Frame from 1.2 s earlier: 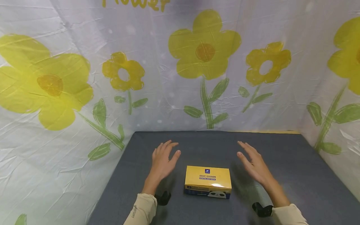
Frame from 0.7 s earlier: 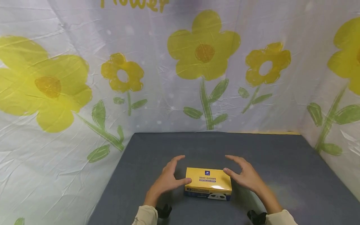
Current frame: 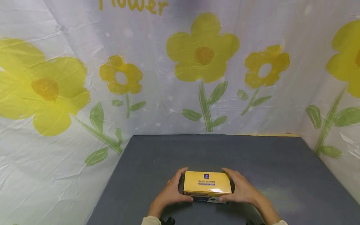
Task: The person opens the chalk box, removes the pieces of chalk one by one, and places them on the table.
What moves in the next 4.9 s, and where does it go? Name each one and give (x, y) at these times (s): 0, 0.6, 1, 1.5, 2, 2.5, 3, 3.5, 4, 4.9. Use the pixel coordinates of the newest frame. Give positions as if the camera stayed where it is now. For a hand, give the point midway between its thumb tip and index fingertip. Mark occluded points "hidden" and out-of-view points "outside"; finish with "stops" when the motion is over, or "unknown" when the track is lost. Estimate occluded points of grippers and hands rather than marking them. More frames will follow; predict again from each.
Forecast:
right hand: (216, 181) (216, 180) (210, 174) (203, 181) (202, 182) (201, 181) (202, 181) (201, 178) (208, 176) (223, 183)

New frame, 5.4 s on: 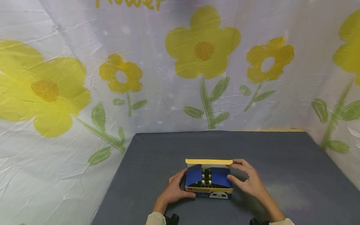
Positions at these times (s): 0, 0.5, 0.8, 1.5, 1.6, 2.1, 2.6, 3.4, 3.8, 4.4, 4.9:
left hand: (188, 180) (189, 180) (189, 180) (189, 179) (189, 179) (185, 175) (194, 174) (182, 163) (176, 171) (182, 177) (180, 177)
right hand: (224, 171) (222, 160) (222, 159) (222, 158) (224, 158) (229, 166) (218, 174) (227, 166) (236, 173) (228, 177) (229, 176)

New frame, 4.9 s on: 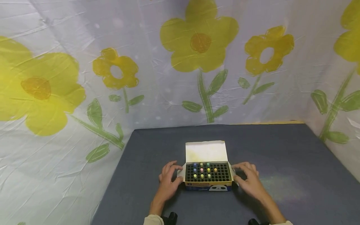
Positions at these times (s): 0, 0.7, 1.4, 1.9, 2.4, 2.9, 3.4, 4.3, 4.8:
left hand: (179, 173) (188, 166) stops
right hand: (228, 170) (234, 168) (224, 167) (213, 167) (211, 168) (211, 170) (210, 170) (210, 166) (211, 161)

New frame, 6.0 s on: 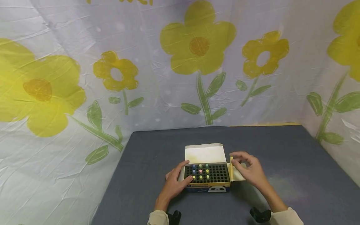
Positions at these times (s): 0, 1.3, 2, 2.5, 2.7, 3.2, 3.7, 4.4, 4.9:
orange-yellow chalk stick: (231, 167) (255, 186) stops
right hand: (227, 158) (248, 176) (245, 179) (245, 177) (246, 171) (242, 164) (231, 165) (217, 167) (208, 173)

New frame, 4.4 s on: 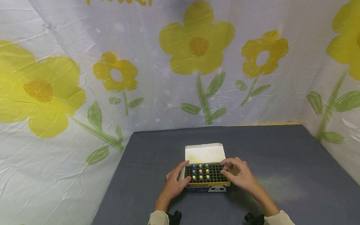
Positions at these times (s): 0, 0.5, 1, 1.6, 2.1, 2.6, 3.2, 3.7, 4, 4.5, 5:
pale green chalk stick: (208, 177) (208, 177) (208, 177) (208, 178) (208, 178) (208, 178) (208, 177) (210, 173) (215, 171) (227, 170) (246, 172)
right hand: (217, 167) (208, 173) (203, 177) (204, 178) (203, 179) (203, 178) (203, 175) (206, 165) (212, 162) (224, 160) (242, 162)

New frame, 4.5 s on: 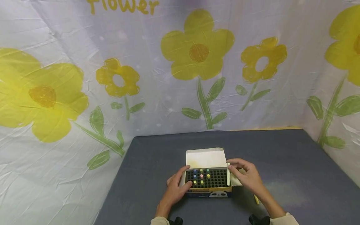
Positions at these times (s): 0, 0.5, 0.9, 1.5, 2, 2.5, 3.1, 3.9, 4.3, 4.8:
pale green chalk stick: (228, 174) (247, 176) (258, 181) (262, 192) stops
right hand: (224, 164) (243, 166) (254, 171) (253, 182) (251, 185) (251, 181) (247, 170) (223, 168) (211, 172) (205, 176)

